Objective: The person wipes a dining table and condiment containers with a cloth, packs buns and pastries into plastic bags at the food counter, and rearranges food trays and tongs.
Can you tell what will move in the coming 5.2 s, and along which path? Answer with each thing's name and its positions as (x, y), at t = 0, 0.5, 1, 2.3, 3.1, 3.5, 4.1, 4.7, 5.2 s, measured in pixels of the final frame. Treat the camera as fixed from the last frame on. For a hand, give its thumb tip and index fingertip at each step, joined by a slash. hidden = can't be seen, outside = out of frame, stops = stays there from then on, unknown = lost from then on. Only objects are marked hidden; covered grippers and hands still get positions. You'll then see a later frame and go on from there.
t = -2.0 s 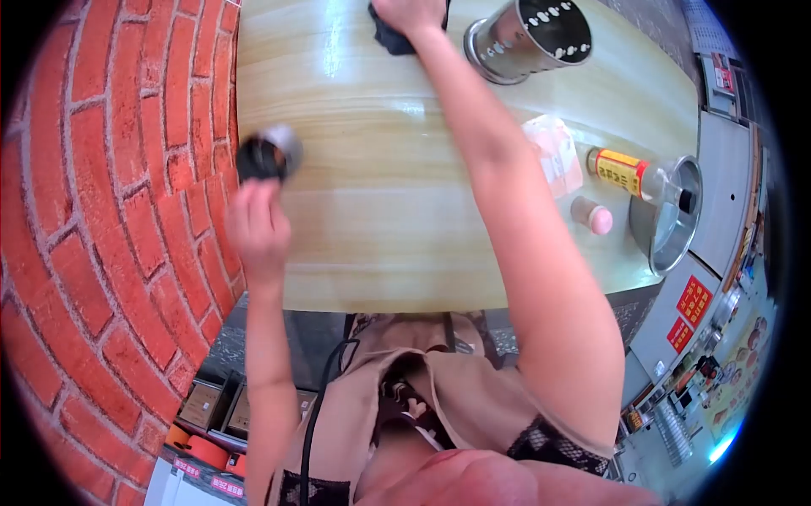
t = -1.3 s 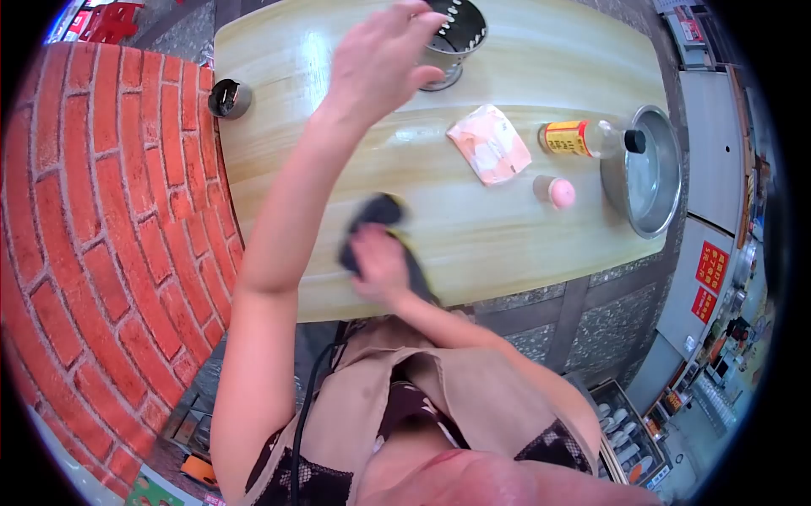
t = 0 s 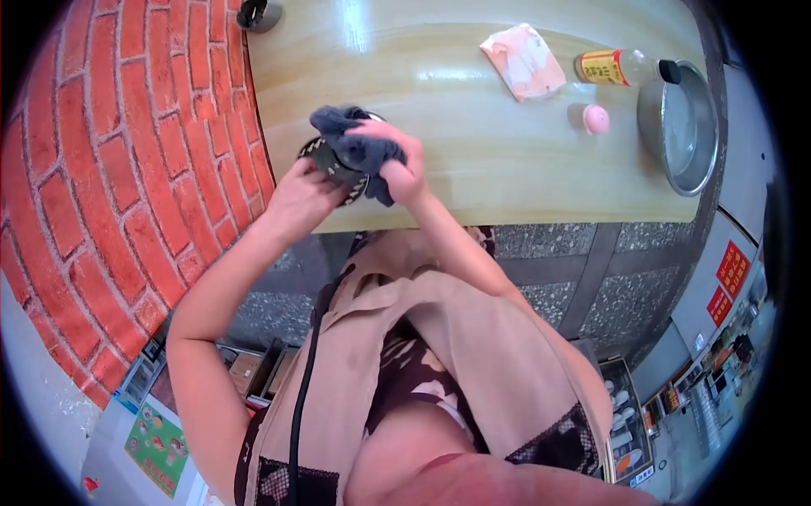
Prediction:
dark grey and yellow cloth: (362, 147) (377, 136) (354, 164) (403, 184) (318, 180) (589, 186) (629, 182) stops
perforated steel chopstick holder: (335, 164) (329, 158) (332, 196) (337, 156) (231, 98) (245, 63) stops
bottle with yellow label and black cap: (621, 68) (621, 68) (621, 68) (621, 68) (621, 68) (621, 68) (498, 1) (247, 115) (248, 118)
left hand: (327, 195)/(342, 185) (316, 201)/(327, 160) (343, 228)/(345, 218) (377, 177)/(372, 184) (246, 112)/(235, 109) (404, 45)/(377, 1) (559, 21)/outside (247, 105)/(233, 121) (555, 100)/(565, 71)
right hand: (384, 149)/(366, 129) (390, 139)/(378, 131) (370, 164)/(352, 155) (404, 199)/(401, 190) (329, 219)/(304, 195) (574, 196)/(593, 173) (619, 178)/(638, 173) stops

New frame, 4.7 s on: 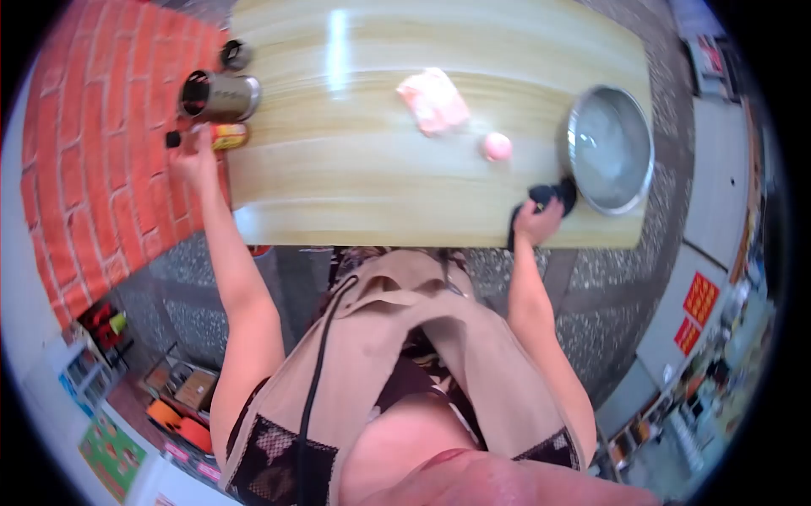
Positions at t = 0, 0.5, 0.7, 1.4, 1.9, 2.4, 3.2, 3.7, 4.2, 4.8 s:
dark grey and yellow cloth: (546, 202) (549, 203) (547, 202) (411, 177) (481, 198) (631, 235) (459, 285) (415, 371) (438, 370) (430, 368)
toothpick jar with pink lid: (495, 147) (495, 147) (501, 141) (226, 173) stops
left hand: (212, 129)/(201, 140) (454, 131)/(461, 104) (495, 154)/(508, 133) (238, 169)/(211, 168) (292, 190)/(263, 172) (375, 203)/(367, 176) (331, 321)/(324, 309) (385, 359)/(388, 351) (413, 369)/(408, 362) (404, 362)/(401, 356)
right hand: (534, 201)/(555, 196) (534, 200)/(557, 197) (533, 201)/(556, 197) (388, 209)/(392, 185) (470, 230)/(478, 205) (628, 224)/(640, 239) (474, 279)/(484, 278) (420, 380)/(421, 371) (469, 373)/(470, 370) (464, 374)/(471, 369)

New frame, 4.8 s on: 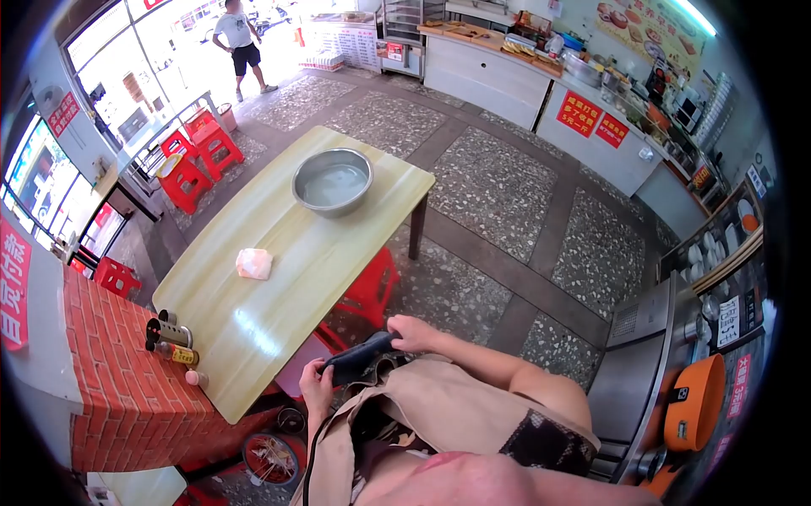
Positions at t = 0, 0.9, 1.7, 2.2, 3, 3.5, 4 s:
dark grey and yellow cloth: (359, 358) (401, 350) (408, 324) (377, 342) (370, 351) (350, 341) (383, 302)
left hand: (330, 367)/(324, 364) (355, 393)/(346, 381) (344, 338)/(347, 329) (320, 365)/(319, 357) (330, 372)/(327, 368) (366, 353)/(357, 336) (381, 293)/(393, 289)
right hand: (395, 341)/(395, 333) (411, 335)/(410, 325) (434, 291)/(434, 302) (416, 302)/(417, 306) (406, 326)/(407, 320) (354, 328)/(351, 336) (395, 320)/(385, 312)

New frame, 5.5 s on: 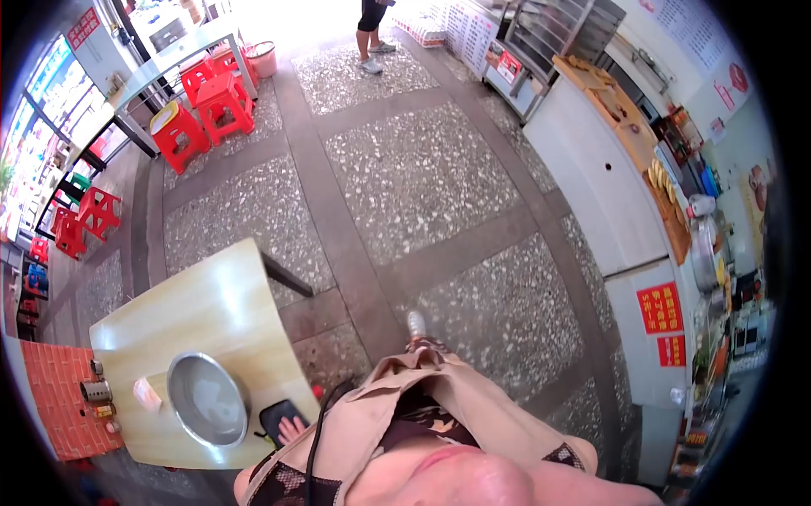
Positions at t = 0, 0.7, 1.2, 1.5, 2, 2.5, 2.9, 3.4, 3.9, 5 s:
left hand: (308, 419)/(292, 411) (295, 141)/(294, 141) (261, 111)/(258, 116) (256, 106)/(254, 112) (287, 2)/(287, 3) (290, 12)/(288, 15) outside outside outside outside
right hand: (510, 410)/(513, 411) (387, 150)/(391, 154) (389, 114)/(391, 118) (315, 21)/(315, 24) (355, 37)/(357, 39) outside outside outside outside outside

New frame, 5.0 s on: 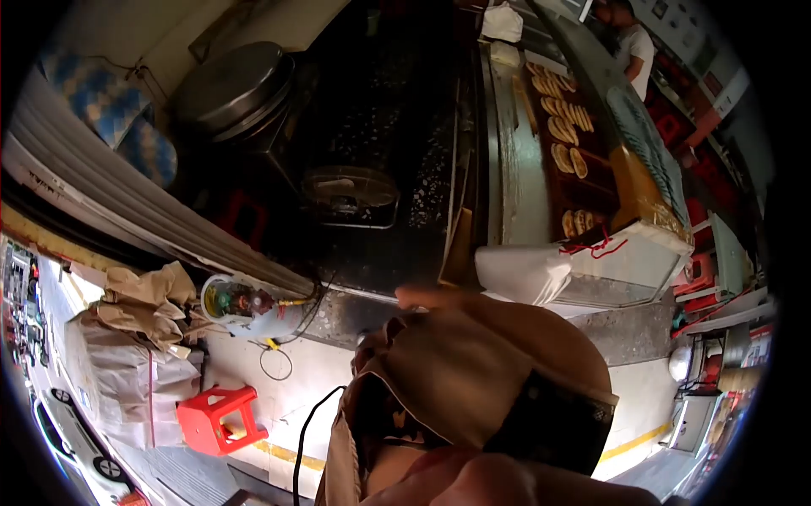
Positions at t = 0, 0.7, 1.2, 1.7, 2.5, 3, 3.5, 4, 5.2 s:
steel steamer drawer: hidden hidden hidden hidden (469, 17) (474, 7) (463, 4) (439, 6) (481, 17)
left hand: (346, 382)/(340, 382) (359, 251)/(355, 254) (415, 189)/(407, 190) (409, 150)/(405, 156) (418, 52)/(417, 56) (367, 45)/(363, 48) (376, 18)/(374, 20) (418, 18)/(420, 20) (393, 25)/(391, 26)
right hand: (394, 302)/(394, 302) (443, 221)/(445, 225) (459, 231)/(457, 238) (444, 171)/(443, 177) (455, 92)/(455, 97) (476, 14)/(485, 13) (451, 9)/(460, 12) (415, 8)/(418, 9) (468, 15)/(477, 15)

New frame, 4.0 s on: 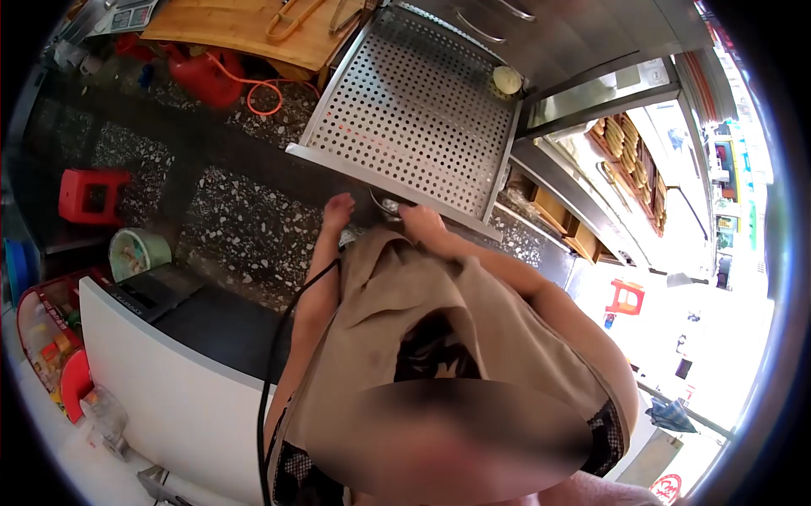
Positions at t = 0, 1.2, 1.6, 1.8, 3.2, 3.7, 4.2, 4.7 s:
steel steamer drawer: (403, 145) (455, 61) (455, 61) (455, 61) (455, 61) (455, 61) hidden hidden
steel serving tongs: (345, 18) (345, 18) (345, 18) (345, 18) (531, 176) (611, 304) (631, 287) (645, 236)
left hand: (350, 198)/(351, 195) (320, 259)/(319, 264) (338, 238)/(331, 241) (346, 184)/(337, 179) (543, 185)/(530, 175) (605, 293)/(610, 287) (629, 234)/(632, 231) (625, 220)/(624, 214)
right hand: (407, 226)/(407, 217) (473, 99)/(484, 83) (484, 262)/(485, 264) (502, 291)/(501, 293) (533, 245)/(526, 245) (606, 299)/(604, 292) (632, 283)/(628, 278) (643, 240)/(642, 239)

